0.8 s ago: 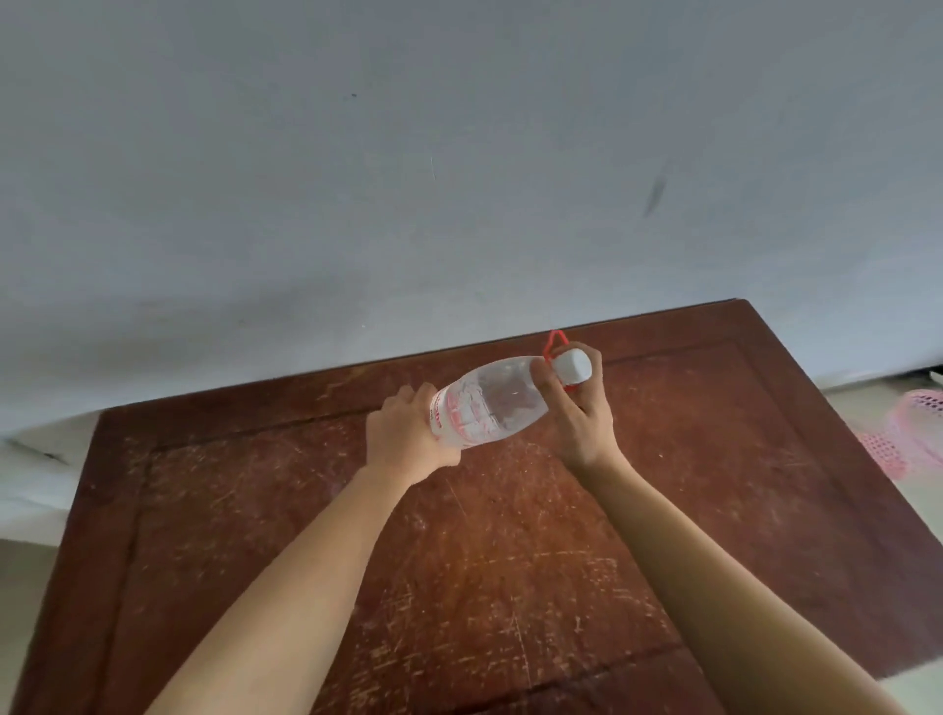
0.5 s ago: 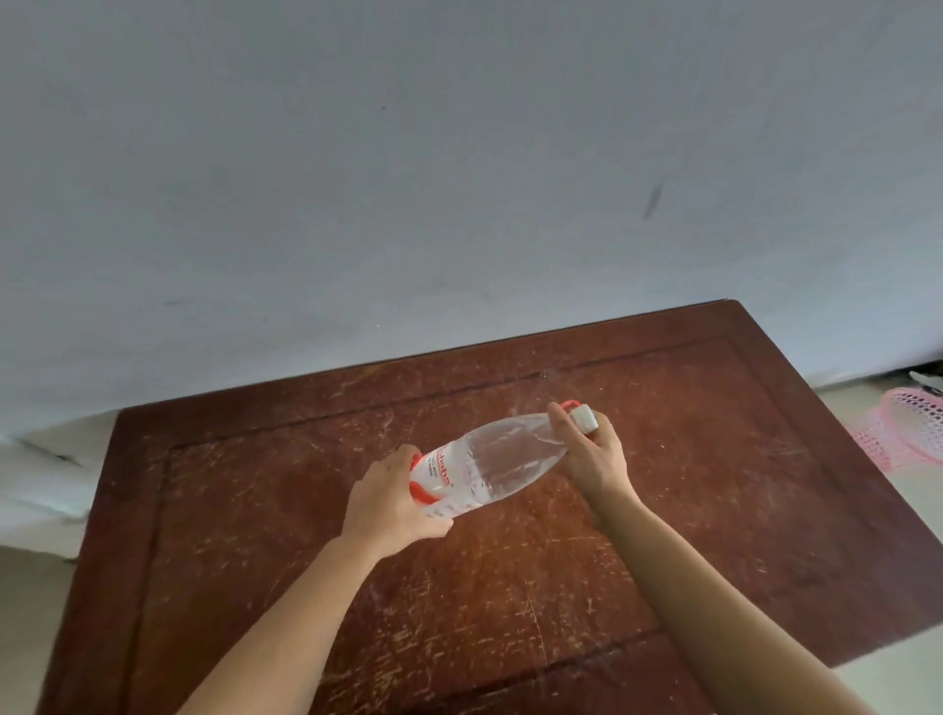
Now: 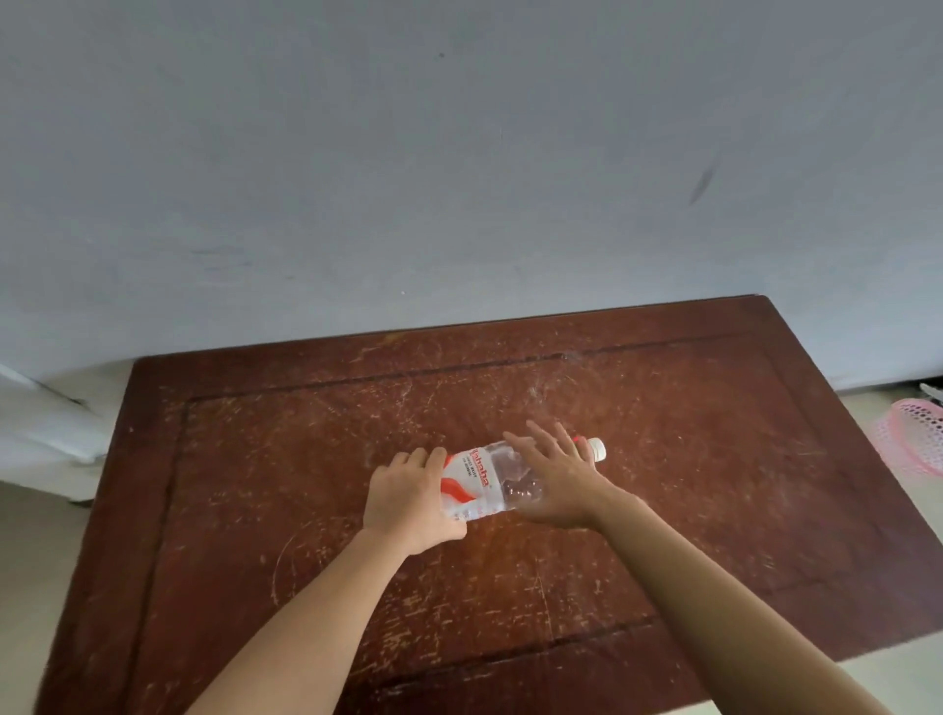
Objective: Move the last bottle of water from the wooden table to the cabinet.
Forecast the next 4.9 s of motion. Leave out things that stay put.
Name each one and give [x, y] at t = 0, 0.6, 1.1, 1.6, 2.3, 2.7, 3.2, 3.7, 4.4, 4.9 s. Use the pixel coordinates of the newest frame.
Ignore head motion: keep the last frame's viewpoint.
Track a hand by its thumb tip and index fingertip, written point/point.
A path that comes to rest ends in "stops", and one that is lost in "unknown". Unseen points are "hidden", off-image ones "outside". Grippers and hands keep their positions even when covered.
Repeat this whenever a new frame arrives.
large clear water bottle with red and white label: [489, 481] [494, 484] [417, 578] hidden hidden hidden hidden hidden hidden hidden
left hand: [475, 522]/[445, 444] [475, 524]/[455, 434] [416, 664]/[357, 583] unknown
right hand: [508, 500]/[506, 422] [519, 507]/[503, 437] [451, 582]/[406, 521] unknown

